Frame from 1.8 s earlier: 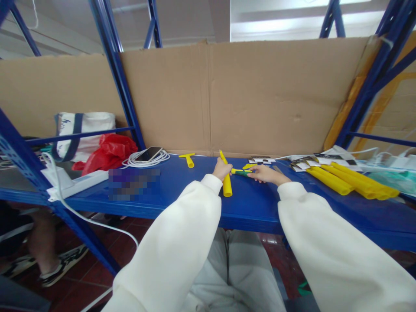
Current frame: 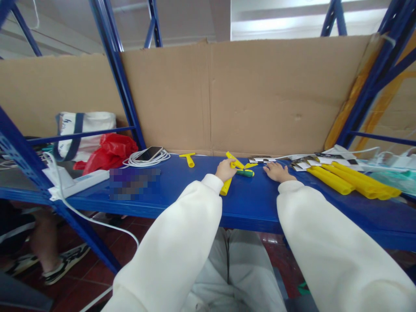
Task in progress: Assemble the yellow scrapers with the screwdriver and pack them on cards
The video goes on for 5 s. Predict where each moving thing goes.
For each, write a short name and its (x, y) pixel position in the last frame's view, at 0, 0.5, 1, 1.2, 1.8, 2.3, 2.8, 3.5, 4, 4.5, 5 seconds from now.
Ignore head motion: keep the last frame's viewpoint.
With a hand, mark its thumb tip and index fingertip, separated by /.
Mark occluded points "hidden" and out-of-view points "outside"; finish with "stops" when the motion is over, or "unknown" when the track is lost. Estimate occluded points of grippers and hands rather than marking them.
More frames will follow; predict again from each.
thin metal scraper blade: hidden hidden hidden (252, 161) (244, 155) (244, 154) (244, 153) hidden hidden hidden hidden
left hand: (234, 169)/(236, 161) (235, 170)/(236, 161) (236, 169)/(237, 159) (241, 169)/(243, 158) (247, 170)/(246, 157) (246, 170)/(245, 158) (243, 166)/(243, 155) (239, 177)/(248, 163) (238, 173)/(247, 161) (236, 165)/(238, 151) (242, 163)/(239, 151)
right hand: (264, 166)/(264, 164) (268, 170)/(265, 169) (264, 171)/(264, 172) (251, 160)/(253, 165) (248, 161)/(251, 163) (247, 162)/(250, 163) (249, 160)/(248, 160) (245, 161)/(249, 167) (248, 154)/(250, 164) (265, 167)/(262, 161) (269, 172)/(263, 166)

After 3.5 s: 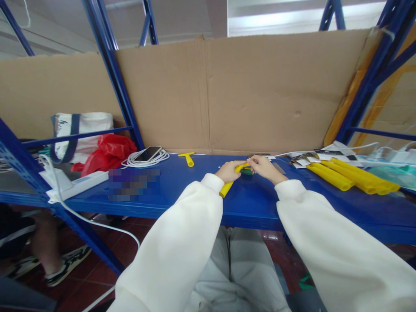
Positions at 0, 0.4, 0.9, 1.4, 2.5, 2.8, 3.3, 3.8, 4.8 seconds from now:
left hand: (239, 175)/(247, 161) (238, 171)/(246, 159) (236, 163)/(238, 149) (241, 161)/(238, 149) (238, 158)/(235, 147) (239, 159)/(237, 151) (243, 163)/(242, 155) (246, 163)/(245, 154) (248, 164)/(248, 154)
right hand: (245, 159)/(249, 165) (247, 152)/(249, 162) (265, 164)/(261, 159) (269, 169)/(263, 164) (265, 167)/(264, 170) (265, 166)/(263, 169) (259, 160)/(255, 163) (246, 153)/(248, 156) (247, 153)/(248, 156)

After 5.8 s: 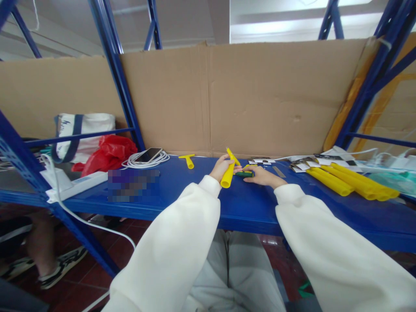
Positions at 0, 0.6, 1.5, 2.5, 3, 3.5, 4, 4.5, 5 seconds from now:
green and yellow screwdriver: (247, 171) (247, 167) (258, 154) (256, 153) (256, 153) (256, 153) (255, 152) (254, 152) (254, 155)

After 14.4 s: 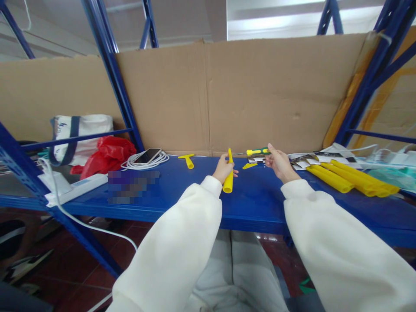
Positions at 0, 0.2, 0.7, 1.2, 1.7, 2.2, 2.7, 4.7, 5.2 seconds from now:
yellow T-shaped scraper: (229, 173) (229, 173) (226, 171) (226, 173) (226, 172) (226, 173) (226, 173) hidden (246, 173)
green and yellow screwdriver: (254, 153) (254, 153) (252, 164) (250, 171) stops
black and white packaging card: (258, 160) (258, 160) (258, 160) (258, 160) (258, 160) (258, 160) (258, 160) (237, 162) (239, 157)
left hand: (233, 164)/(231, 154) (233, 164)/(232, 155) (229, 162)/(224, 150) (229, 170)/(227, 158) (225, 168)/(223, 159) (203, 162)/(206, 157) (202, 164)/(207, 160) unknown
right hand: (266, 139)/(270, 151) (265, 142)/(268, 152) (260, 156)/(262, 158) (259, 167)/(261, 167) (265, 165)/(266, 170) (274, 161)/(275, 163) unknown

